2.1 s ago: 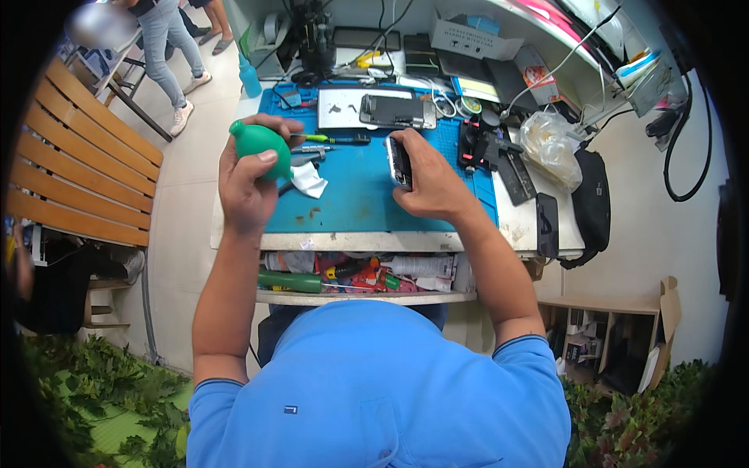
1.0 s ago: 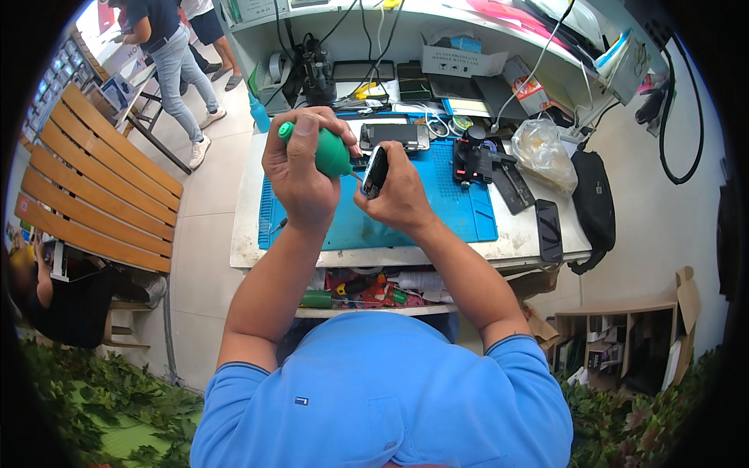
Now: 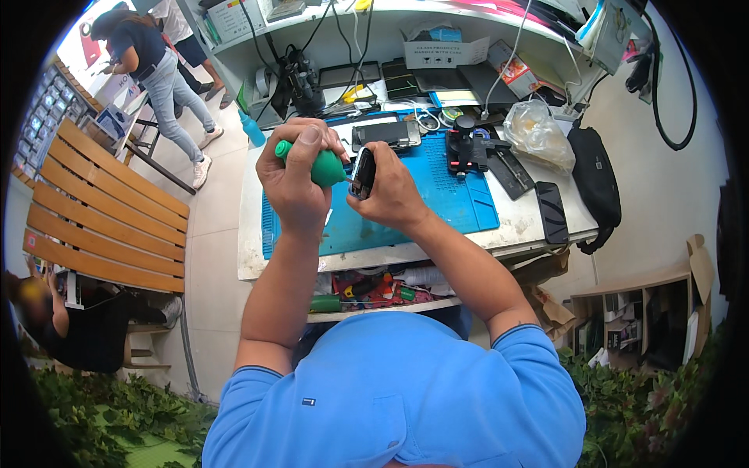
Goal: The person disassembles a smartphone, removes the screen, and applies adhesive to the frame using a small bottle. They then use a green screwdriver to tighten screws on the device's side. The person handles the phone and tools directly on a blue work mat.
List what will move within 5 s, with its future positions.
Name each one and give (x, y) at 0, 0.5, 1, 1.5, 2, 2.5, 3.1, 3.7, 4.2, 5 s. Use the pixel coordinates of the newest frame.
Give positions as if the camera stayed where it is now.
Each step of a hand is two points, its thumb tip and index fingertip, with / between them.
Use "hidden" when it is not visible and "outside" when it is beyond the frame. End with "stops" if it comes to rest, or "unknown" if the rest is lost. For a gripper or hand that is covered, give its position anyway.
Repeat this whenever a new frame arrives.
green rubber air blower: (317, 165) (309, 166) (308, 165) (302, 166) (306, 164) (311, 160) (310, 152) (313, 149) (304, 154) (312, 139)
left hand: (310, 131)/(317, 145) (291, 134)/(303, 146) (287, 135)/(303, 146) (318, 137)/(303, 153) (322, 133)/(302, 152) (327, 140)/(314, 143) (330, 129)/(314, 143) (315, 114)/(314, 131) (304, 129)/(303, 135) (290, 97)/(311, 106)

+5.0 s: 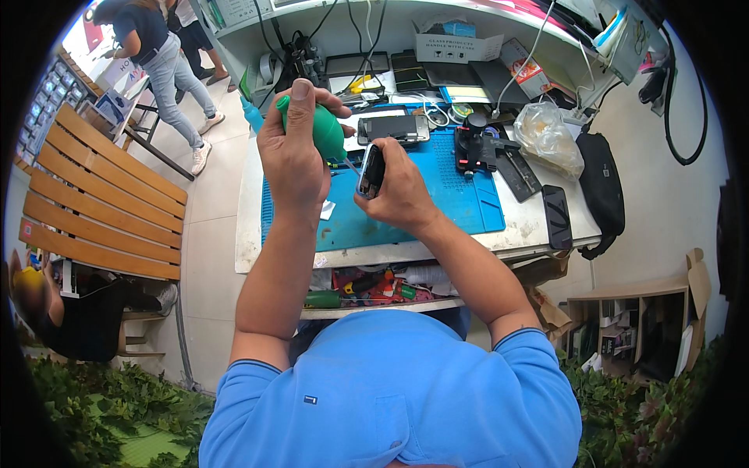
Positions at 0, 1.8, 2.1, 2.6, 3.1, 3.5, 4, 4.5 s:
green rubber air blower: (318, 130) (316, 159) (314, 164) (320, 174) (318, 180) (319, 182) (318, 178) (325, 183)
opened smartphone body without screen: (371, 171) (375, 171) (375, 174) (376, 179) (378, 183) stops
left hand: (297, 84)/(319, 95) (318, 122)/(312, 143) (314, 132)/(314, 142) (335, 144)/(326, 156) (335, 156)/(328, 165) (332, 159)/(328, 166) (320, 148)/(322, 156) (332, 159)/(329, 170)
right hand: (358, 190)/(372, 145) (360, 190)/(374, 145) (361, 188)/(372, 149) (359, 195)/(367, 153) (361, 195)/(366, 156) stops

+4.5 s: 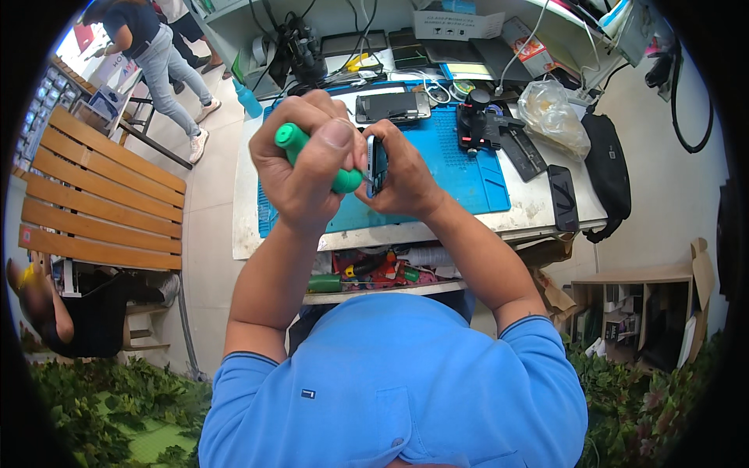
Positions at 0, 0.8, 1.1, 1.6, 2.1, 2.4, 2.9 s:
green rubber air blower: (318, 161) (318, 176) (311, 177) (310, 175) (322, 178) (320, 184) (330, 166)
opened smartphone body without screen: (376, 166) (376, 165) (377, 166) (374, 165) (367, 160) (389, 205) (402, 241)
left hand: (325, 135)/(322, 148) (338, 155)/(319, 170) (335, 157)/(319, 163) (341, 141)/(326, 153) (349, 174)/(348, 158) (346, 176)/(352, 165) (349, 151)/(355, 156)
right hand: (359, 179)/(362, 139) (360, 180)/(364, 137) (361, 179)/(365, 136) (360, 180)/(366, 133) (362, 188)/(373, 134) (380, 177)/(381, 163) (426, 203)/(370, 221)

